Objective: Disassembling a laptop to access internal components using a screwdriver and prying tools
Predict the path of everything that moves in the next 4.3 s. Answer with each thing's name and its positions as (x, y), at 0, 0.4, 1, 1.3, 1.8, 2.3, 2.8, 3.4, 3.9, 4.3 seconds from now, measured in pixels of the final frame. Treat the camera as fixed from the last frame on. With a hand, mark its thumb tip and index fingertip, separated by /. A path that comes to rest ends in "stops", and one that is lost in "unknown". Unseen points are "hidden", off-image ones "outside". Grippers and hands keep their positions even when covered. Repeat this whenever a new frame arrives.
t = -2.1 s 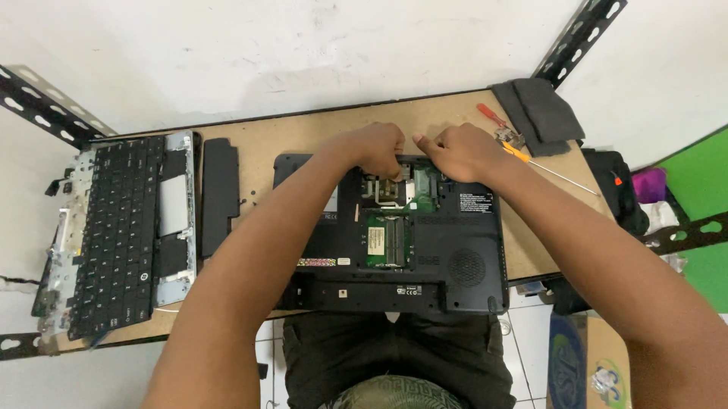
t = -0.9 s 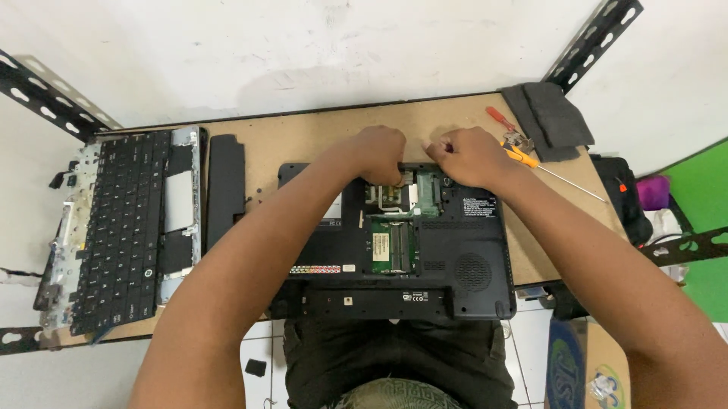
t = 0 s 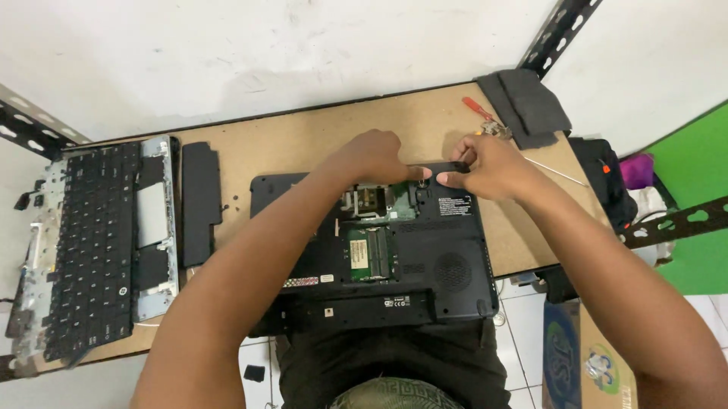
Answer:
black Toshiba laptop: (371, 248) (372, 247) (372, 248) (370, 249) (371, 248) (362, 216) (349, 150) (360, 169) (380, 224) (366, 175)
left hand: (431, 173)/(390, 173) (428, 169)/(394, 168) (463, 157)/(422, 153) (459, 149)/(421, 151) (473, 156)/(424, 148) (470, 126)/(423, 126) (529, 101)/(469, 67) (386, 94)/(342, 114) (322, 209)/(254, 247) (309, 111)/(250, 141)
right hand: (445, 183)/(455, 165) (448, 176)/(458, 159) (443, 166)/(464, 152) (445, 166)/(466, 149) (442, 164)/(461, 151) (445, 147)/(479, 114) (503, 98)/(533, 63) (489, 154)/(553, 102) (502, 230)/(579, 187) (488, 158)/(534, 91)

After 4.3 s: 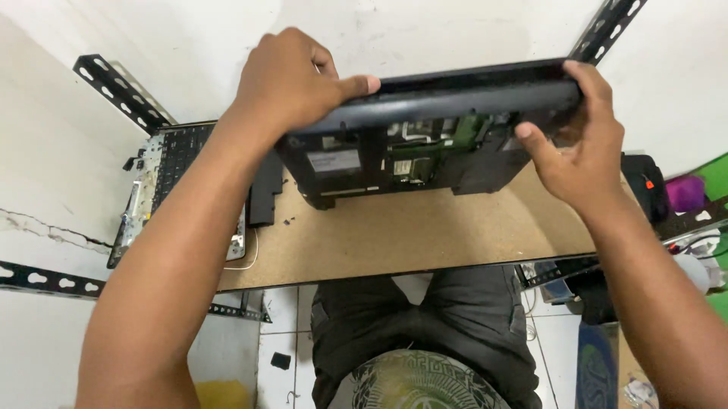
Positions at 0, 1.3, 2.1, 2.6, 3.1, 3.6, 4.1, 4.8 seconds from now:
black Toshiba laptop: (419, 136) (406, 114) (406, 113) (407, 115) (413, 123) (405, 135) (417, 161) (413, 185)
left hand: (377, 82)/(329, 104) (367, 44)/(325, 50) (368, 40)/(329, 30) (369, 45)/(330, 55) (370, 56)/(329, 65) (377, 73)/(336, 80) (403, 143)/(378, 143) (400, 63)/(366, 79)
right hand: (524, 125)/(566, 67) (493, 64)/(516, 20) (494, 62)/(520, 18) (582, 31)/(534, 26) (629, 45)/(543, 37) (498, 104)/(510, 60) (483, 178)/(477, 159) (502, 301)/(475, 255)

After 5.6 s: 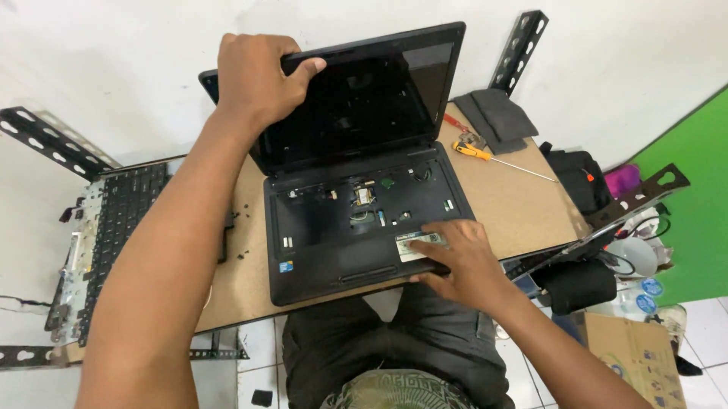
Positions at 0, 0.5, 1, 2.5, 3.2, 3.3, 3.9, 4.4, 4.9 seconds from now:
small metal prying tool: (472, 140) (472, 140) (464, 141) (518, 220) (496, 249) (496, 248) (494, 246) (517, 238) (536, 232)
right hand: (413, 279)/(409, 246) (414, 272)/(410, 240) (461, 156)/(469, 139) (499, 220)/(508, 218) (492, 246)/(493, 235) (496, 247)/(492, 238) (496, 244)/(490, 235) (505, 245)/(500, 222) (518, 233)/(523, 220)

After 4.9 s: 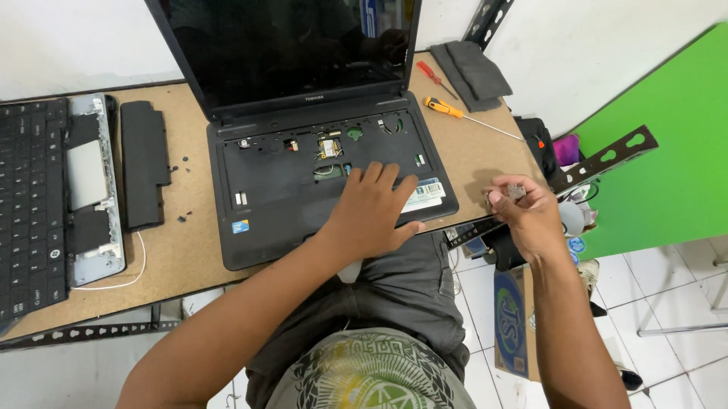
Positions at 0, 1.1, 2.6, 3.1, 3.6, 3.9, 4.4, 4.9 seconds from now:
small metal prying tool: (508, 193) (471, 181) (460, 183) stops
left hand: (416, 226)/(410, 183) (422, 225)/(404, 192) (423, 222)/(405, 197) (444, 221)/(432, 182) (446, 219)/(425, 189) stops
right hand: (490, 194)/(496, 182) (476, 173)/(471, 181) (458, 187)/(454, 187) (454, 185)/(451, 179) (451, 181)/(451, 177) (459, 175)/(459, 169) (452, 173)/(452, 168) (457, 170)/(458, 165)

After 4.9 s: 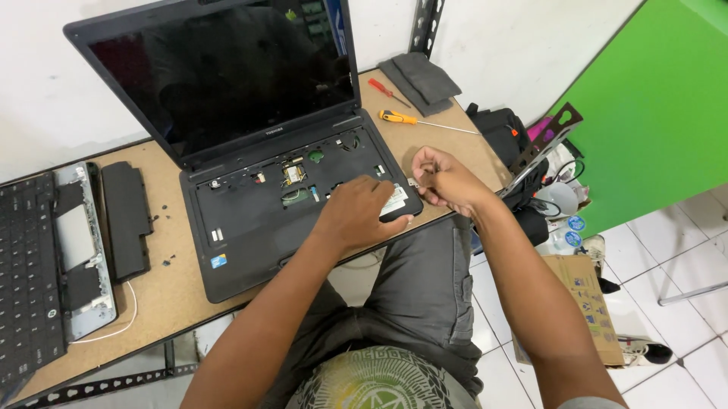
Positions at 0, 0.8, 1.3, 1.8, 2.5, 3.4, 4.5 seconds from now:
small metal prying tool: (417, 182) (409, 169) (398, 148) (393, 146) (406, 164) (416, 169) (439, 196)
left hand: (409, 218)/(387, 198) (409, 220)/(386, 202) (409, 219)/(385, 203) (408, 219)/(384, 201) (407, 221)/(383, 204) (409, 229)/(410, 198) (418, 215)/(418, 194)
right hand: (415, 174)/(415, 169) (406, 161)/(405, 157) (392, 141)/(391, 138) (391, 140)/(387, 136) (408, 166)/(401, 159) (419, 164)/(415, 161) (416, 216)/(420, 196)

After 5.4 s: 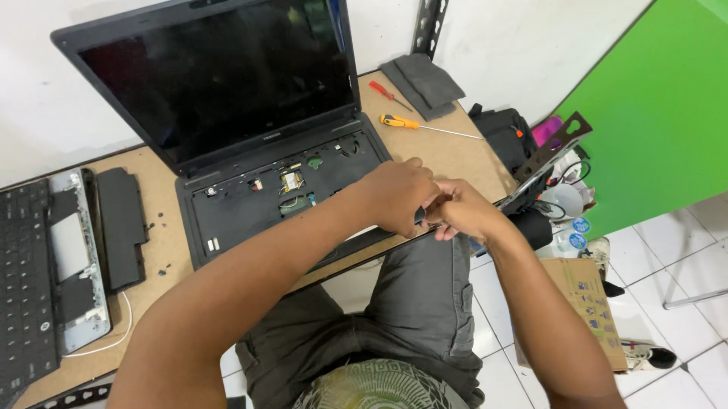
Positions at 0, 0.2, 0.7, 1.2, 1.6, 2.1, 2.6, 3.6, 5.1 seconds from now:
black Toshiba laptop: (276, 150) (277, 151) (276, 151) (279, 149) (277, 151) (280, 152) (277, 155) (272, 154) (251, 160)
small metal prying tool: (433, 222) (434, 225) (435, 224) (436, 222) (432, 237) (408, 237) hidden hidden (355, 243)
left hand: (414, 233)/(417, 206) (414, 233)/(418, 205) (425, 226)/(415, 204) (427, 219)/(416, 204) (430, 226)/(421, 211) (431, 228)/(421, 211) (386, 260)/(414, 197) (344, 255)/(361, 208) (289, 256)/(290, 209)
right hand: (426, 218)/(417, 203) (427, 220)/(418, 206) (428, 218)/(417, 205) (430, 219)/(416, 206) (430, 223)/(416, 210) (404, 235)/(404, 258) (398, 235)/(385, 251) (395, 227)/(380, 246) (341, 231)/(358, 223)

